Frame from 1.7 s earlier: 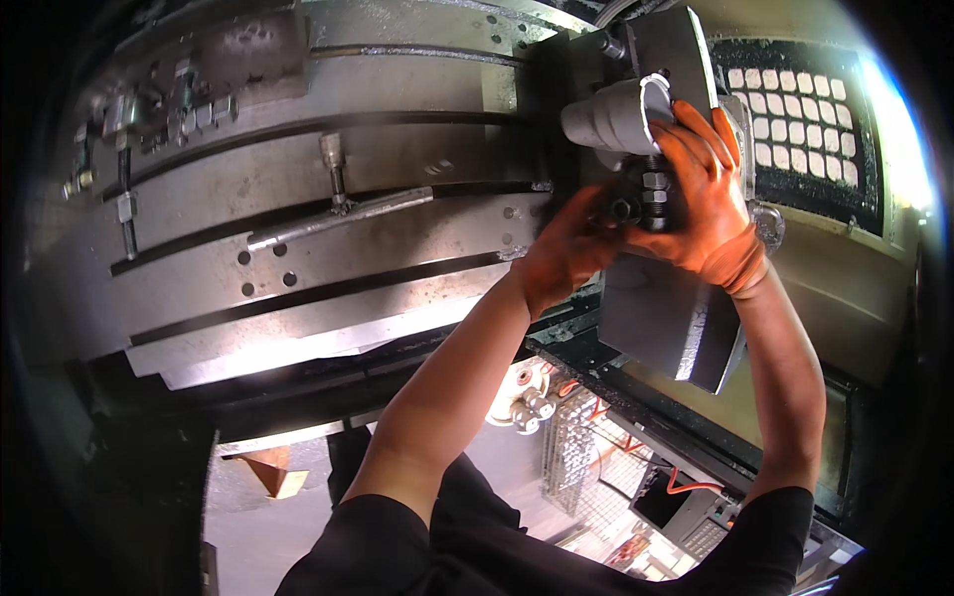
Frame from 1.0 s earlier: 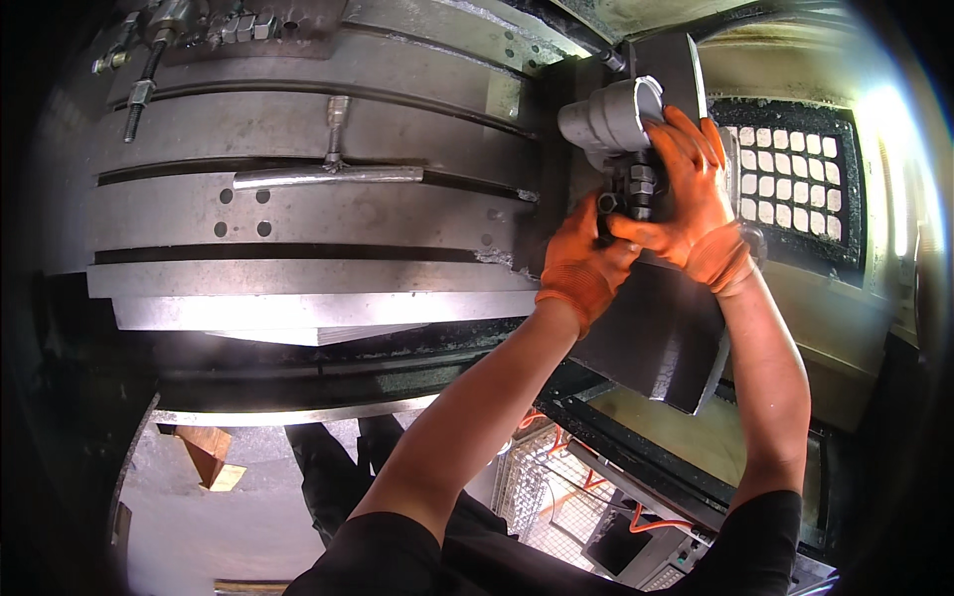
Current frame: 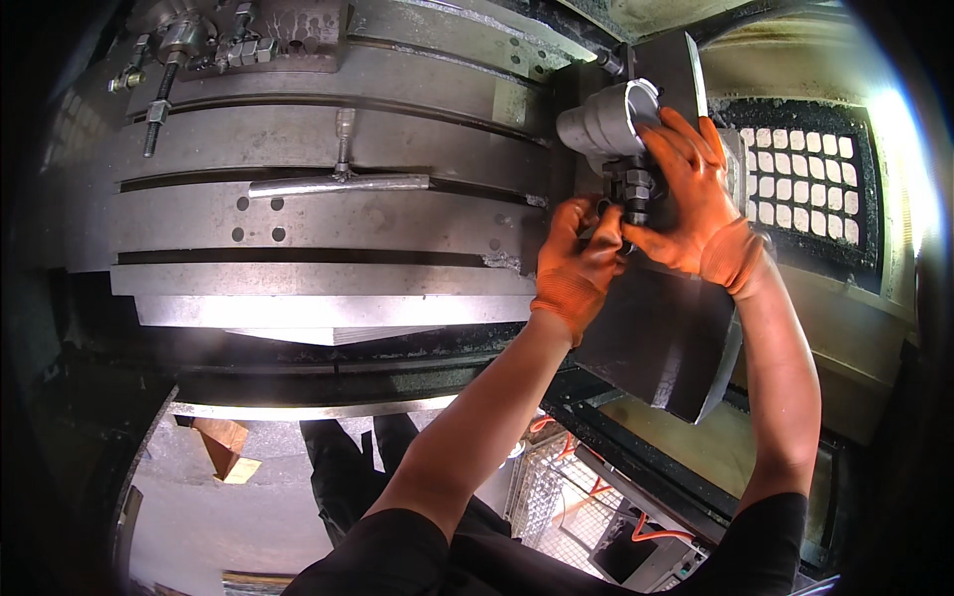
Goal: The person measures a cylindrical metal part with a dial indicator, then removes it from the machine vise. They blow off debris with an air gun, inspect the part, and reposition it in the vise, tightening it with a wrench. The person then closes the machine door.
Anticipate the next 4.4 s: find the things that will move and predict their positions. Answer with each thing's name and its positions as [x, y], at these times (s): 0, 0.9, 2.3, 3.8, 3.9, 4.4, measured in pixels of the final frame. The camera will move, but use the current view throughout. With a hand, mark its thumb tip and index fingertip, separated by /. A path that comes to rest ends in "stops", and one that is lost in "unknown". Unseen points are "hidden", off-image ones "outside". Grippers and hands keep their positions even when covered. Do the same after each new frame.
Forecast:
T-handle socket wrench: [341, 179] [341, 179] [534, 212] [540, 188] stops
left hand: [613, 223]/[595, 192] [611, 225]/[607, 207] [568, 170]/[547, 177] [615, 303]/[596, 262] [646, 276]/[622, 255] [615, 254]/[602, 246]
right hand: [631, 228]/[645, 128] [625, 225]/[641, 131] [609, 215]/[629, 127] [629, 230]/[648, 139] [633, 231]/[648, 134] [619, 228]/[643, 131]

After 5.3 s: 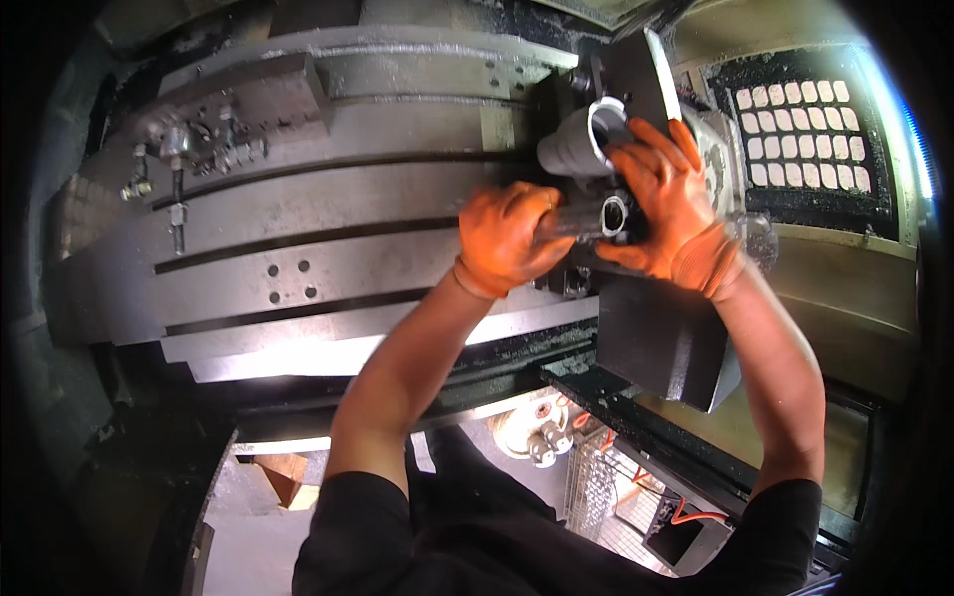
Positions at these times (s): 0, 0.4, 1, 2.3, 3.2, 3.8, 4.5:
T-handle socket wrench: [549, 222] [459, 95] [491, 80] [506, 86] [512, 236] [526, 246] [514, 221]
left hand: [571, 233]/[556, 198] [471, 54]/[470, 73] [491, 32]/[501, 68] [522, 53]/[515, 79] [527, 187]/[514, 216] [560, 235]/[543, 238] [521, 240]/[504, 224]
right hand: [608, 248]/[616, 152] [604, 253]/[603, 160] [600, 255]/[600, 164] [597, 253]/[603, 164] [601, 237]/[607, 149] [596, 238]/[600, 147] [590, 233]/[595, 142]

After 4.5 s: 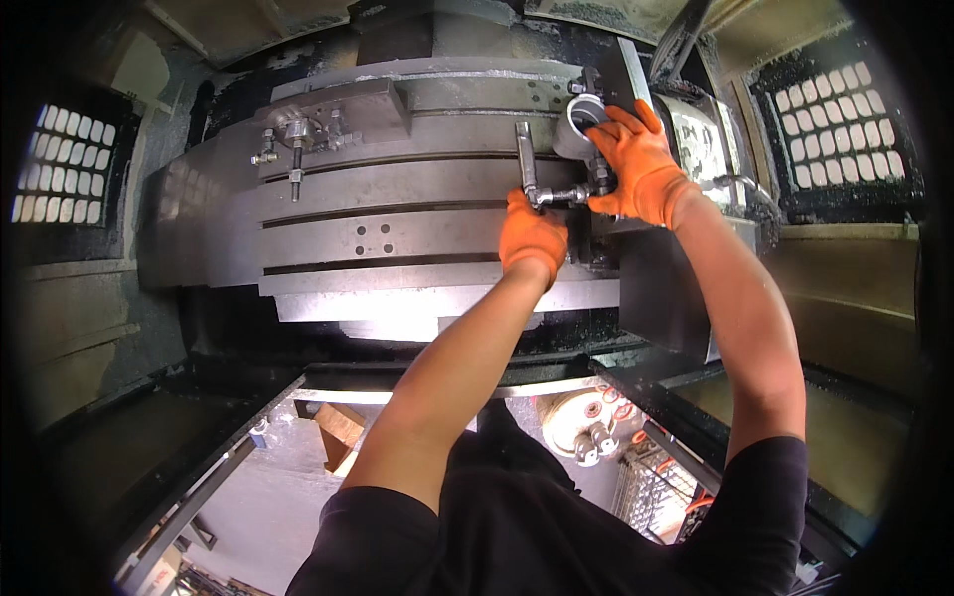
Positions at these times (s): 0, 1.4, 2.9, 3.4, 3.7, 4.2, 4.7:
T-handle socket wrench: [535, 195] [516, 87] [516, 92] [468, 97] [381, 254] [386, 317] [516, 439]
left hand: [544, 212]/[532, 200] [527, 84]/[522, 96] [524, 104]/[505, 75] [471, 114]/[458, 95] [396, 264]/[385, 246] [399, 332]/[394, 314] [520, 456]/[518, 439]
right hand: [595, 202]/[593, 131] [590, 208]/[591, 140] [591, 208]/[591, 142] [571, 166]/[589, 139] [580, 150]/[572, 150] [501, 265]/[517, 236] [529, 458]/[531, 448]

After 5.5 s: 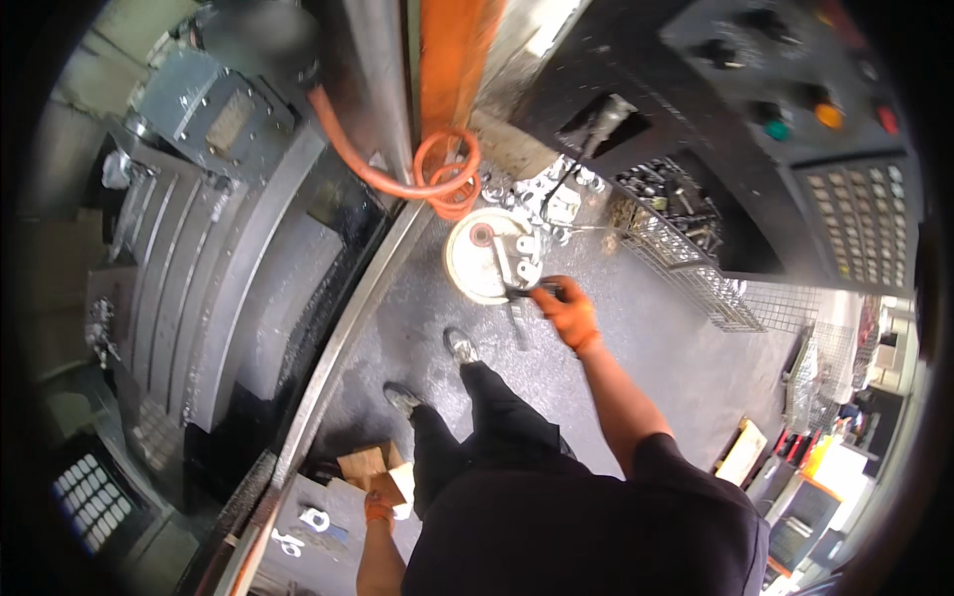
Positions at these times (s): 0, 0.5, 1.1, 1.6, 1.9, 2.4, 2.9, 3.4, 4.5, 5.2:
T-handle socket wrench: [513, 294] [665, 197] [654, 184] [668, 181] [691, 207] stops
left hand: [388, 483]/[386, 482] [376, 446]/[371, 439] [389, 487]/[381, 482] [394, 482]/[389, 483] [360, 471]/[355, 471] [163, 178]/[181, 170] [156, 141]/[178, 141] [156, 115]/[170, 110] [279, 365]/[280, 355] [141, 466]/[127, 456]
right hand: [541, 291]/[545, 285] [685, 197]/[683, 183] [692, 178]/[684, 164] [692, 183]/[708, 182] [679, 157]/[681, 141] [490, 274]/[492, 249] [189, 230]/[193, 214] [185, 147]/[185, 154] [719, 170]/[686, 176] [555, 80]/[546, 79]

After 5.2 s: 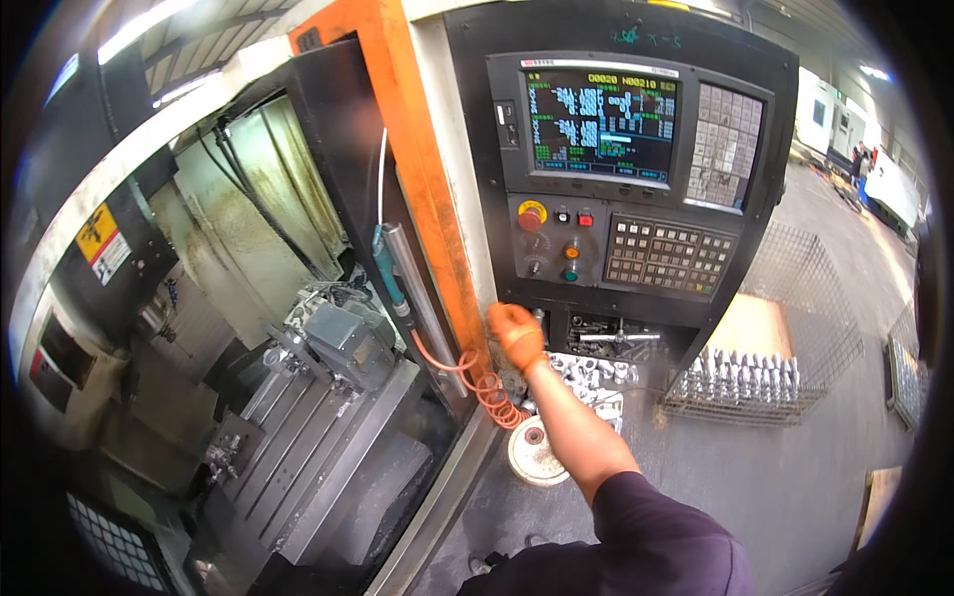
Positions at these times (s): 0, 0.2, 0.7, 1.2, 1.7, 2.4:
sliding machine door with window: hidden hidden hidden hidden [145, 538] [168, 528]
sliding machine door with window: [365, 209] [365, 209] [385, 249] [259, 356] [215, 432] [331, 426]
left hand: [234, 530]/[221, 522] [199, 576]/[185, 568] outside [246, 591]/[243, 590] [293, 522]/[285, 516] [313, 489]/[285, 482]
right hand: [489, 311]/[491, 312] [412, 331]/[426, 315] [432, 307]/[432, 298] [348, 436]/[348, 429] [305, 505]/[311, 497] [310, 470]/[307, 457]

